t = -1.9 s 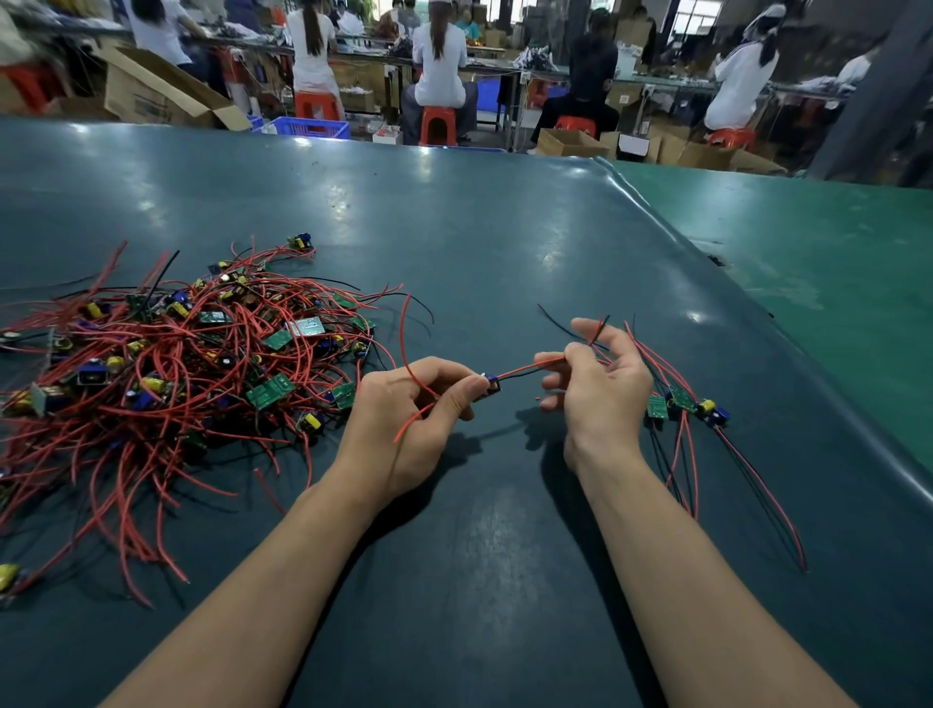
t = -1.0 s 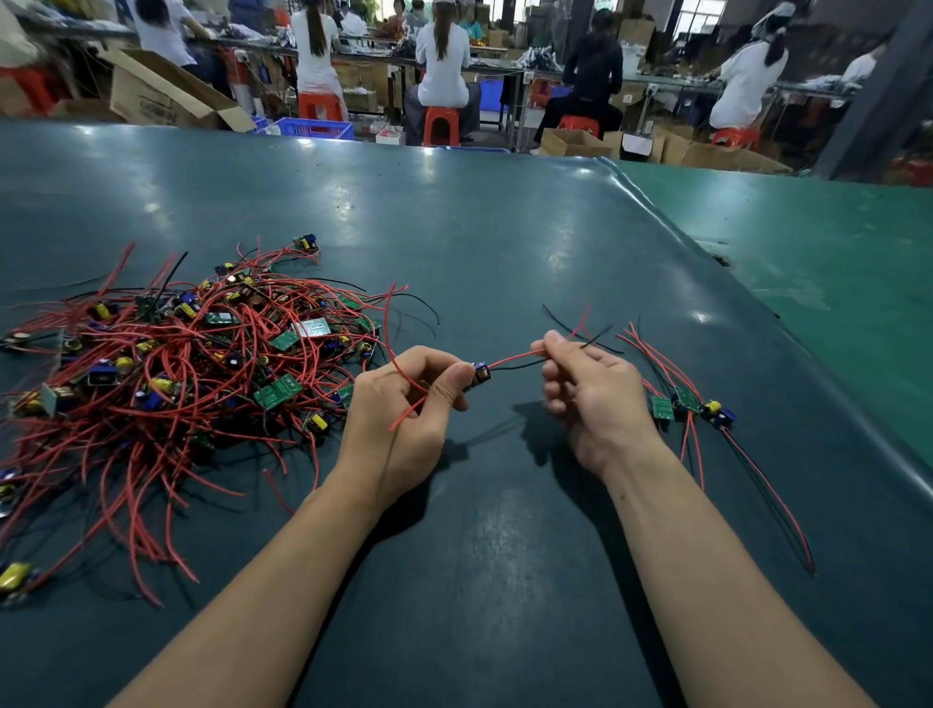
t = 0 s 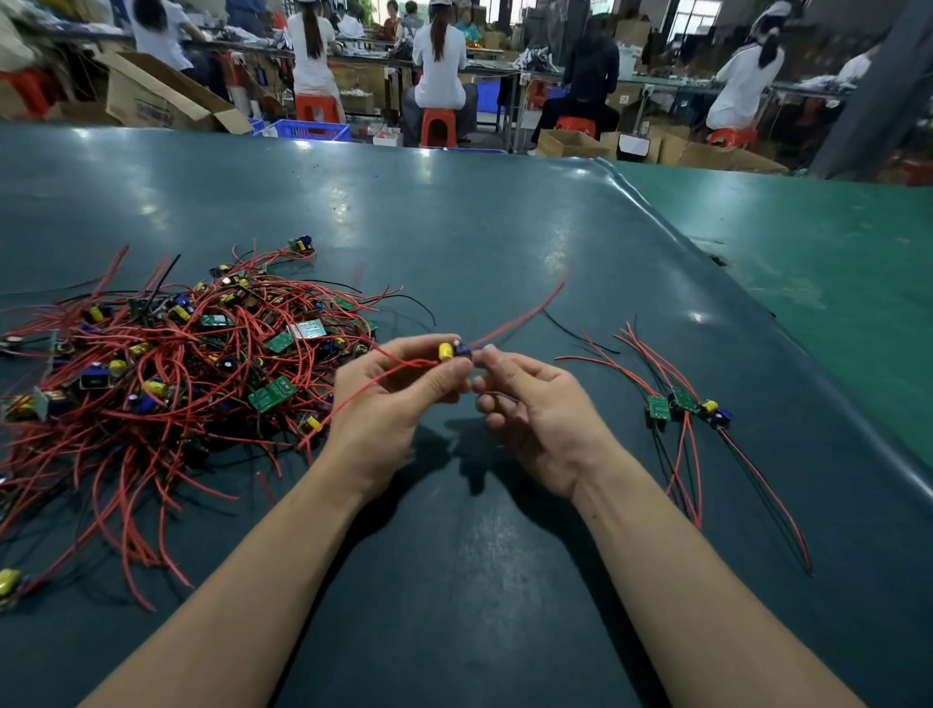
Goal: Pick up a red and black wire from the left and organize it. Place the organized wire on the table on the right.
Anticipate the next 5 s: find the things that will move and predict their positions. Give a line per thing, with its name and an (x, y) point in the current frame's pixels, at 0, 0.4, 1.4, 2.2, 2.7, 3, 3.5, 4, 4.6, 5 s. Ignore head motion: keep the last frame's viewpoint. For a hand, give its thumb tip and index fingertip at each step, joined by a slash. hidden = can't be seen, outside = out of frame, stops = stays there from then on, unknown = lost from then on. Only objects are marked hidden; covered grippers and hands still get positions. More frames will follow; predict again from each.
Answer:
small circuit board with red and black wires: (453, 352) (467, 361) (477, 385) (491, 431) (491, 437) (490, 436) (479, 412) (463, 383) (480, 422) (468, 374)
left hand: (463, 366)/(456, 343) (478, 376)/(474, 358) (484, 370)/(484, 381) (507, 408)/(486, 427) (518, 413)/(488, 434) (514, 415)/(484, 433) (493, 386)/(477, 411) (464, 355)/(460, 377) (498, 393)/(484, 422) (461, 348)/(478, 367)
right hand: (479, 352)/(469, 365) (518, 334)/(509, 346) (477, 357)/(458, 366) (515, 364)/(504, 343) (535, 353)/(527, 338) (555, 325)/(554, 333) (541, 325)/(518, 366) (510, 343)/(505, 371) (582, 319)/(555, 335) (456, 372)/(463, 422)

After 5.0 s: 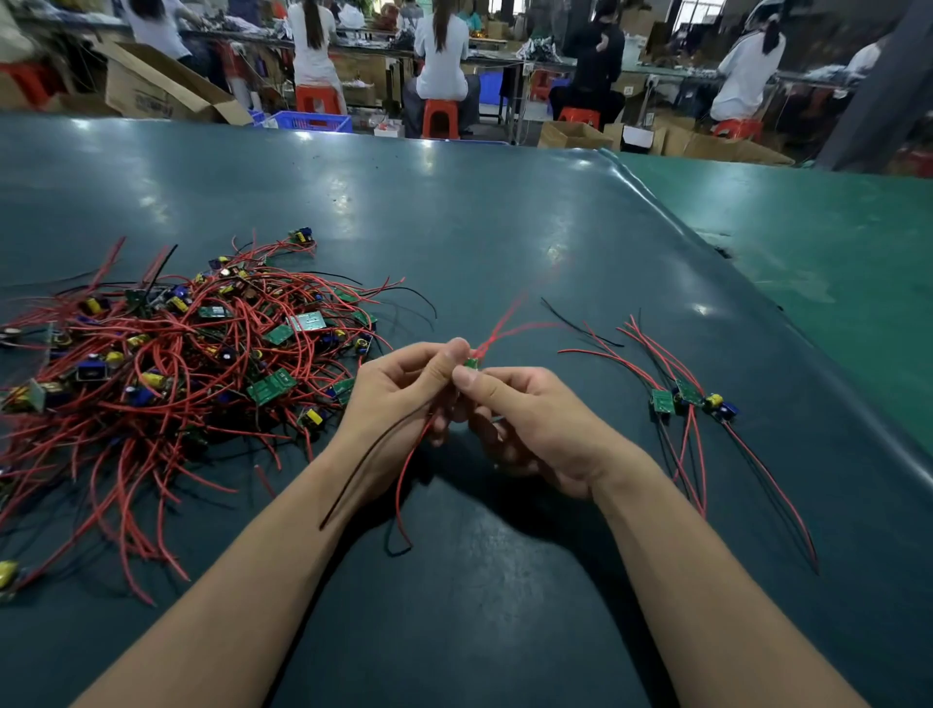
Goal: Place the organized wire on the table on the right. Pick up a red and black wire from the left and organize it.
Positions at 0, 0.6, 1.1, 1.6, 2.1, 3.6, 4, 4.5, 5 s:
small circuit board with red and black wires: (468, 368) (694, 357) (679, 386) stops
small circuit board with red and black wires: hidden hidden hidden (381, 320) (482, 347) (473, 344) (494, 376) (481, 370) (467, 362)
left hand: (461, 342)/(478, 360) (414, 333)/(435, 324) (389, 371)/(360, 358) (378, 333)/(369, 344) (468, 360)/(465, 367) (475, 354)/(476, 353) (495, 383)/(497, 385) (486, 382)/(483, 390) (475, 372)/(468, 380)
right hand: (455, 365)/(463, 416) (666, 329)/(633, 345) (574, 340)/(567, 342) (536, 340)/(523, 351) (483, 333)/(465, 356) (492, 330)/(475, 343) (509, 330)/(508, 361) (534, 317)/(529, 346) (534, 315)/(557, 352)

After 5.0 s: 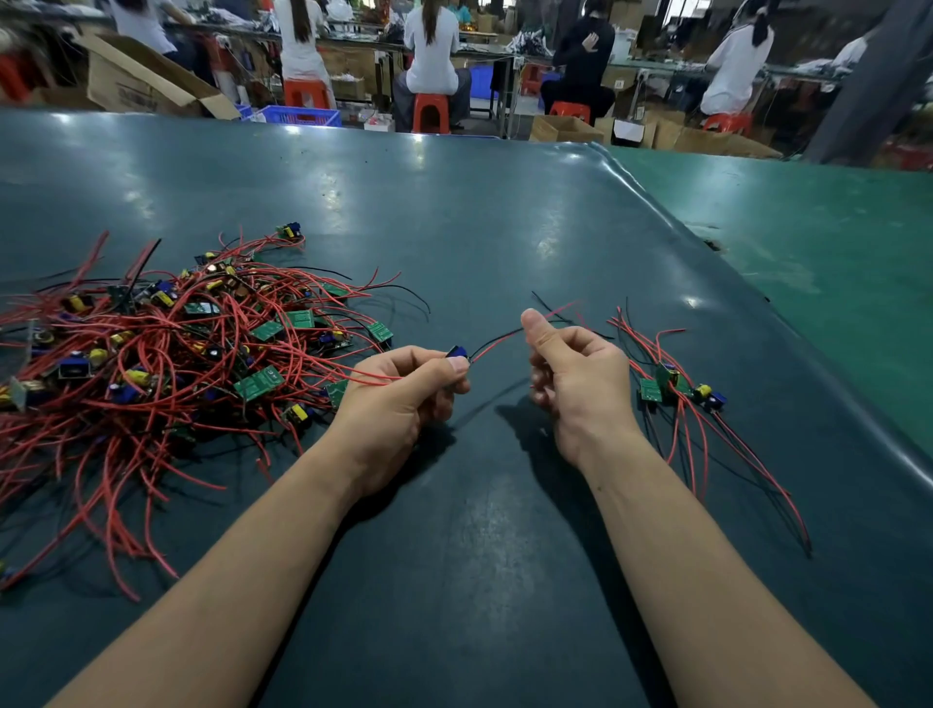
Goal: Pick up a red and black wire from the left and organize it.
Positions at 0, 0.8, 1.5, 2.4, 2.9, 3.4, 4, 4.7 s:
small circuit board with red and black wires: (458, 356) (462, 359) (469, 365) (446, 346) (468, 358) (438, 333) (378, 303) (466, 403)
left hand: (466, 365)/(458, 374) (470, 369)/(465, 374) (478, 373)/(474, 377) (451, 353)/(451, 357) (475, 368)/(471, 374) (442, 340)/(436, 343) (382, 302)/(375, 284) (477, 356)/(482, 414)
right hand: (523, 309)/(546, 345) (511, 321)/(523, 359) (516, 327)/(526, 366) (515, 334)/(510, 342) (528, 316)/(520, 329) (584, 305)/(568, 319) (555, 300)/(540, 315) (468, 361)/(463, 393)

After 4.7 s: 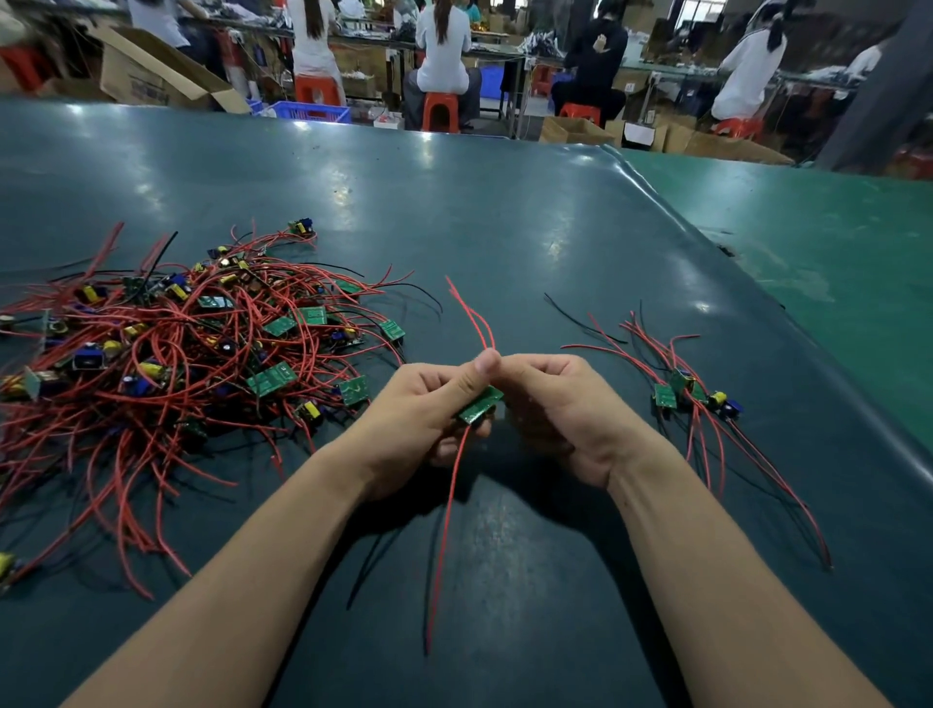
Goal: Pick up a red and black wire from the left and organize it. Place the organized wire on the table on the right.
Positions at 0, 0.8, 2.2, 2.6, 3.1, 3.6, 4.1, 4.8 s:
small circuit board with red and black wires: (480, 404) (477, 406) (477, 427) (471, 390) (613, 302) (628, 335) (643, 368) (643, 368)
small circuit board with red and black wires: hidden hidden hidden hidden hidden hidden (411, 359) (507, 340)
left hand: (493, 356)/(495, 415) (491, 384)/(506, 425) (496, 406)/(506, 448) (475, 358)/(502, 361) (414, 320)/(429, 325) (407, 369)/(381, 361) (443, 353)/(438, 355) (485, 349)/(494, 378)
right hand: (483, 362)/(477, 393) (513, 340)/(504, 329) (556, 320)/(545, 334) (480, 352)/(481, 403) (595, 305)/(604, 312) (609, 327)/(601, 325) (506, 344)/(504, 337) (570, 298)/(545, 306)

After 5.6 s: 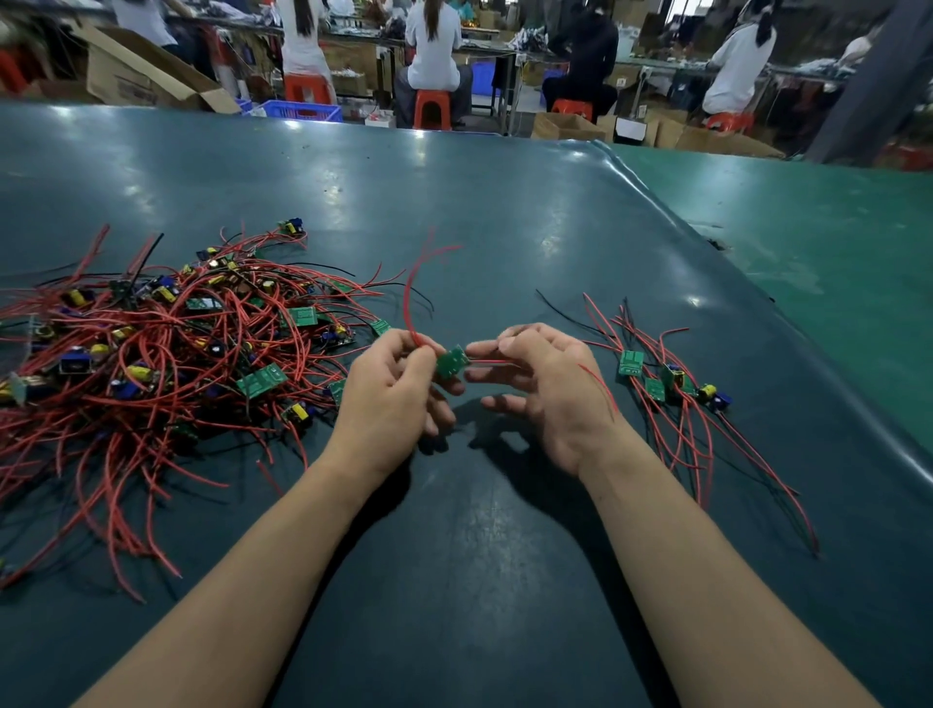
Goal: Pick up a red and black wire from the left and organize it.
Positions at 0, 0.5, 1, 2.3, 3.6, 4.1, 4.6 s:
small circuit board with red and black wires: (450, 363) (449, 331) (453, 336) (460, 346) (455, 336) (425, 320) (453, 330)
left hand: (426, 350)/(439, 361) (446, 332)/(442, 331) (445, 338)/(440, 337) (452, 350)/(436, 353) (444, 341)/(427, 346) (423, 326)/(415, 320) (450, 323)/(462, 358)
right hand: (495, 344)/(500, 341) (484, 351)/(486, 323) (510, 315)/(501, 327) (595, 304)/(575, 330) (563, 296)/(551, 315) (530, 301)/(531, 309) (484, 331)/(470, 332)

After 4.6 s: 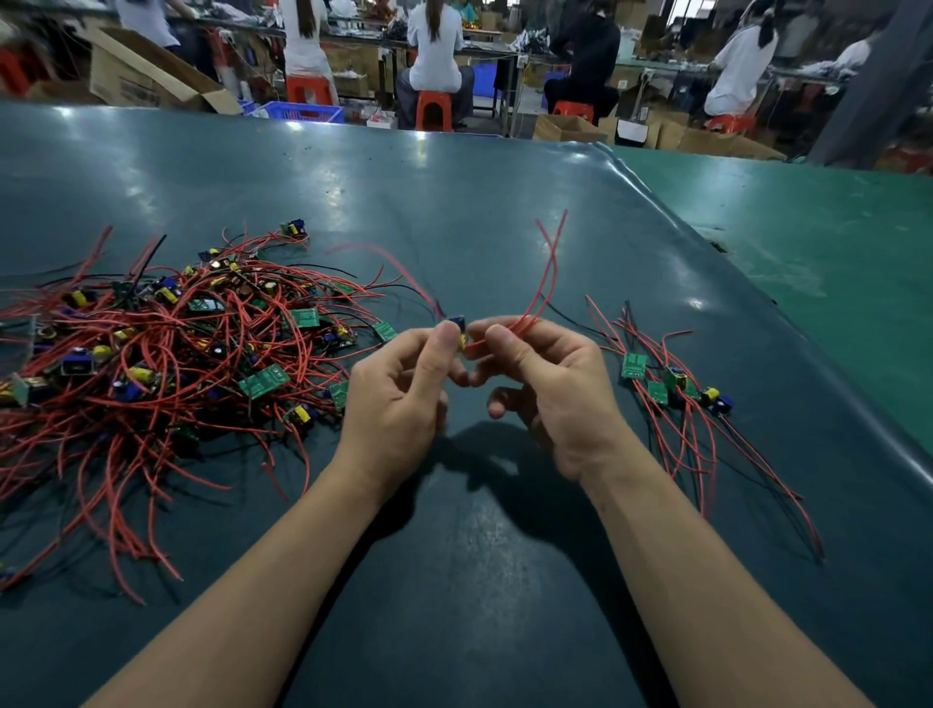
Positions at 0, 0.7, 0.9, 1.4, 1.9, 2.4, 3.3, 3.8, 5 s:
small circuit board with red and black wires: (456, 331) (441, 330) (446, 332) (452, 336) (466, 350) (456, 342) (464, 345) (451, 339) (466, 341)
left hand: (453, 324)/(464, 360) (438, 327)/(440, 346) (444, 331)/(448, 352) (447, 332)/(450, 362) (477, 344)/(463, 380) (450, 339)/(454, 362) (458, 342)/(458, 375) (445, 337)/(446, 367) (458, 340)/(461, 372)
right hand: (487, 333)/(473, 334) (470, 342)/(469, 334) (477, 340)/(471, 322) (526, 311)/(508, 320) (570, 314)/(563, 307) (579, 313)/(580, 313) (494, 331)/(499, 337) (569, 316)/(556, 327) (501, 324)/(490, 333)

